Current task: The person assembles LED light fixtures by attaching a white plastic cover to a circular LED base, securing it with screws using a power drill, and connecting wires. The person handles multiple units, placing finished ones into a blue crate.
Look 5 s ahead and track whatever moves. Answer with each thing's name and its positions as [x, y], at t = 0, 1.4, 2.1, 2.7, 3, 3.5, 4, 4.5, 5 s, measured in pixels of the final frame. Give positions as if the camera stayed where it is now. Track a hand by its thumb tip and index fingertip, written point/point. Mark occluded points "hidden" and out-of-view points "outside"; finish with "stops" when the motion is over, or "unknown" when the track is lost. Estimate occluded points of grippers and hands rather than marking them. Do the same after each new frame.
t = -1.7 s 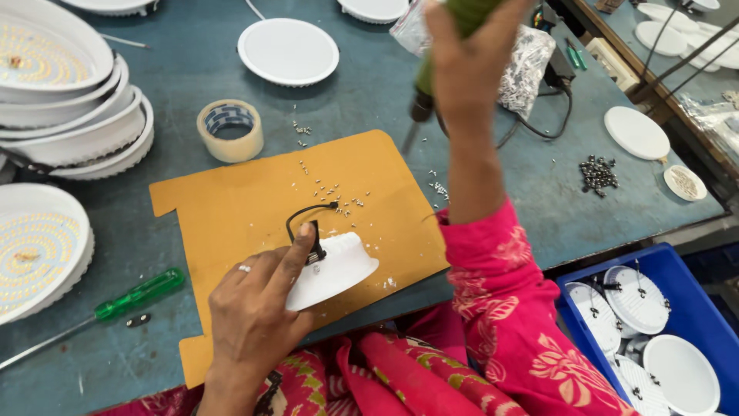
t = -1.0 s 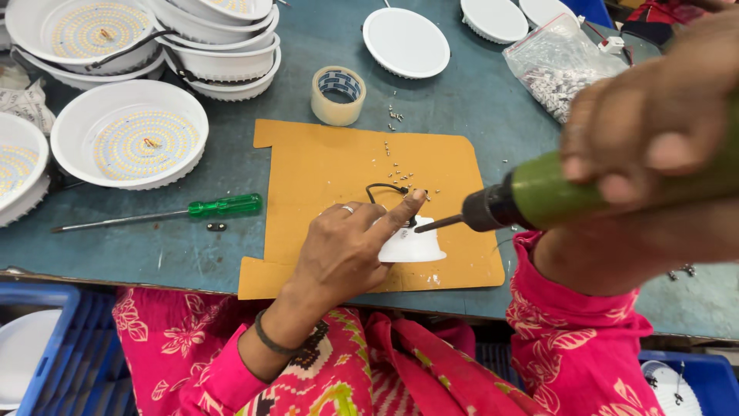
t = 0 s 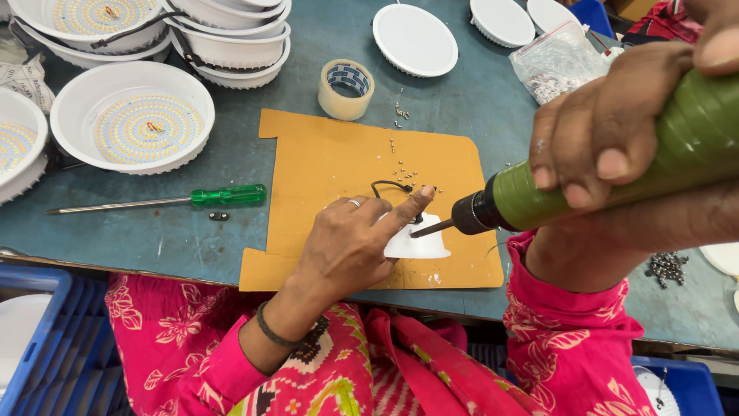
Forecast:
white round LED fixture with black cable: [412, 239] [409, 231] [358, 262] [372, 234] stops
green electric screwdriver: [612, 162] [522, 143] [597, 139] [552, 175] [534, 177] [547, 172] [602, 91] stops
left hand: [391, 243]/[429, 187] [406, 237]/[425, 178] [340, 283]/[351, 258] [320, 287]/[329, 253] [306, 259]/[308, 236] [341, 251]/[323, 236] [348, 247]/[328, 238] [347, 269]/[332, 252] [357, 271]/[341, 257]
right hand: [737, 150]/[691, 79] [632, 172]/[660, 184] [658, 140]/[615, 117] [599, 150]/[578, 130] [576, 148]/[557, 131] [583, 142]/[566, 124] [526, 210]/[528, 199] [376, 268]/[374, 255] [393, 273]/[389, 258]

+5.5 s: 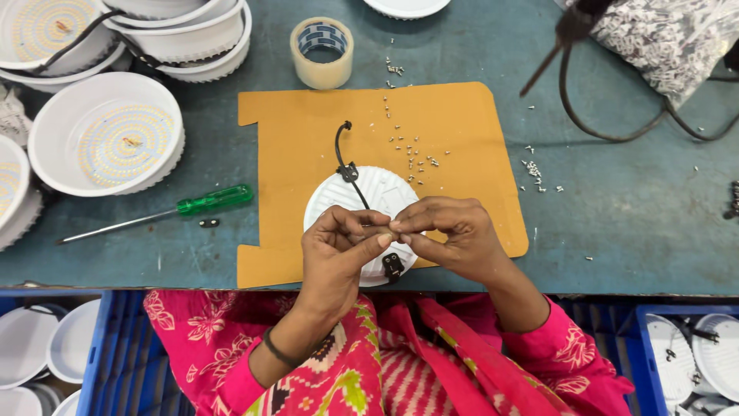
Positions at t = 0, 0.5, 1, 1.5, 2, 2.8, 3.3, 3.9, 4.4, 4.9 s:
white round LED fixture with black cable: [363, 206] [363, 206] [363, 206] [352, 234] [345, 244] [368, 217] [382, 218] stops
green electric screwdriver: [575, 25] [575, 25] [575, 25] [575, 25] [575, 25] [575, 25] [573, 15] [572, 6] [602, 108] [552, 136]
left hand: [382, 238]/[360, 231] [379, 241]/[364, 244] [312, 231]/[327, 213] [356, 294]/[341, 247] [355, 295]/[325, 249] [292, 187]/[304, 174] [375, 217]/[383, 205] [393, 177]/[376, 171] [394, 231]/[396, 210] [400, 238]/[397, 208]
right hand: [408, 239]/[399, 228] [405, 240]/[399, 230] [458, 255]/[447, 256] [375, 192]/[385, 141] [393, 206]/[390, 165] [382, 202]/[380, 192] unknown

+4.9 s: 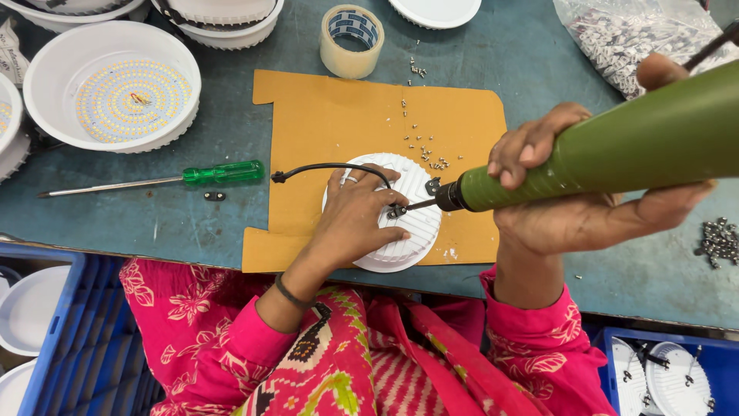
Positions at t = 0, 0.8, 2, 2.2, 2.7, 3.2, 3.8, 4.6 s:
green electric screwdriver: [612, 150] [602, 151] [592, 149] [589, 151] [587, 156] [586, 150] [587, 143] [591, 122]
right hand: [722, 203]/[633, 93] [714, 216]/[591, 120] [719, 221]/[560, 143] [730, 224]/[557, 142] [705, 211]/[555, 154] [726, 215]/[531, 133] [719, 190]/[595, 66] [688, 169]/[577, 66]

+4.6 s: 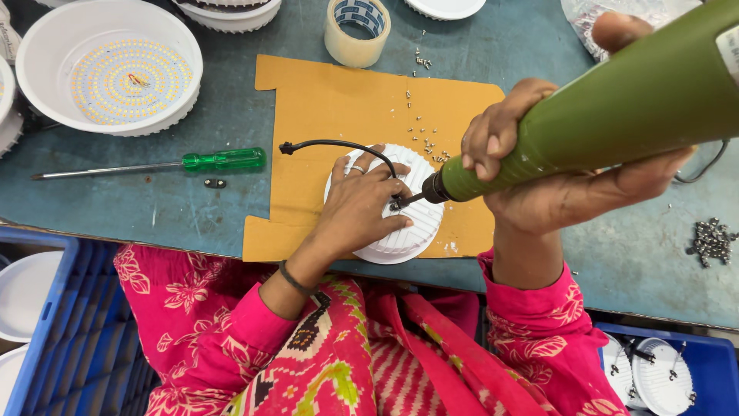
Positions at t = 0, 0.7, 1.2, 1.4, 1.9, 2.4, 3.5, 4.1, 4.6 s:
white round LED fixture with black cable: [388, 205] [387, 204] [391, 201] [389, 201] [393, 204] [391, 206] [385, 204] [388, 223] [384, 206]
green electric screwdriver: [600, 116] [614, 110] outside outside outside stops
left hand: [406, 226]/[406, 200] [404, 223]/[402, 202] [396, 214]/[398, 206] [394, 218]/[393, 211] [388, 220]/[393, 209] [388, 211]/[386, 189] [412, 85]/[417, 75] [470, 161]/[442, 146] [472, 210]/[488, 181]
right hand: [699, 163]/[591, 58] [666, 157]/[556, 53] [722, 83]/[659, 23] [657, 78]/[641, 37] [461, 154]/[480, 121] [414, 182]/[417, 178] [397, 187]/[404, 182] [402, 184]/[400, 173] [399, 189]/[407, 165]

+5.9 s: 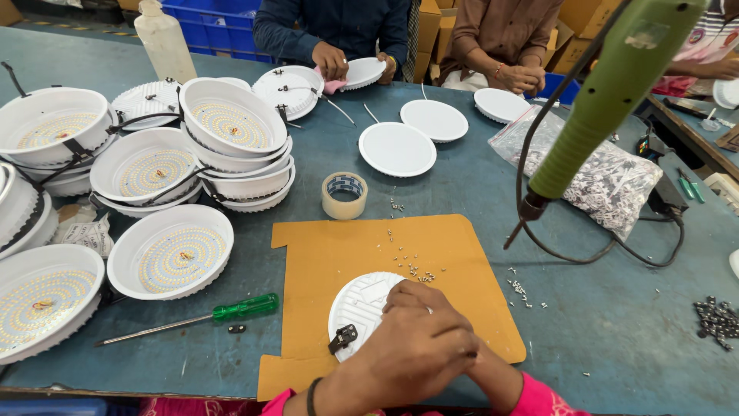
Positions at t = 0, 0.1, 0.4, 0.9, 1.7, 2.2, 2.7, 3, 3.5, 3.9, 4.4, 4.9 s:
white round LED fixture with black cable: [369, 318] [370, 318] [370, 321] [372, 323] [373, 325] [377, 330] [379, 329] [377, 330] [376, 329] [380, 330] [386, 329] [389, 325]
left hand: [472, 357]/[463, 351] [475, 364]/[466, 357] [480, 378]/[462, 369] [469, 380]/[478, 370] [478, 383]/[479, 376] [492, 412]/[501, 400] [397, 343]/[391, 321] [343, 304]/[349, 291] [309, 284]/[335, 274] [286, 278]/[326, 263] [255, 316]/[275, 282] [336, 221]/[337, 203]
right hand: [395, 321]/[389, 310] [389, 322]/[391, 310] [391, 323]/[393, 311] [390, 316]/[398, 310] [389, 319]/[396, 312] [394, 322]/[398, 315] [398, 329]/[395, 317] [396, 327]/[395, 315] [394, 328]/[395, 316] [396, 325]/[396, 312] [409, 323]/[406, 311] [414, 317]/[405, 304]

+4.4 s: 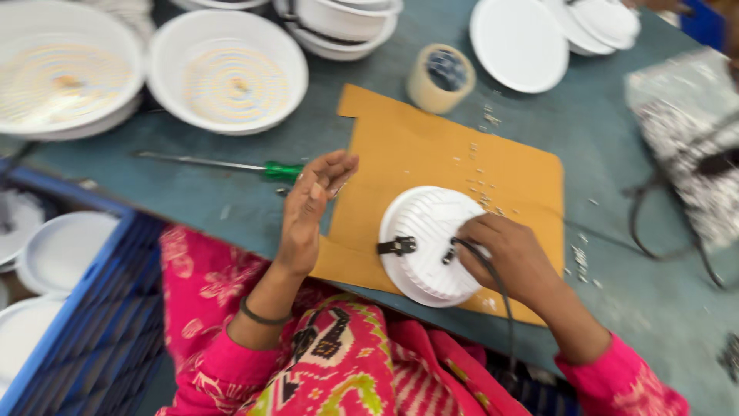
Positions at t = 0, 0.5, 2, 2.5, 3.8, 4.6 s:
left hand: [317, 190]/[340, 158] [431, 112]/[429, 88] [393, 177]/[404, 130] [433, 259]/[447, 223] [441, 274]/[434, 264] [441, 275]/[436, 267]
right hand: [460, 250]/[462, 238] [463, 245]/[461, 230] [458, 251]/[453, 230] [471, 252]/[473, 242] [461, 277]/[463, 260] [460, 272]/[459, 261]

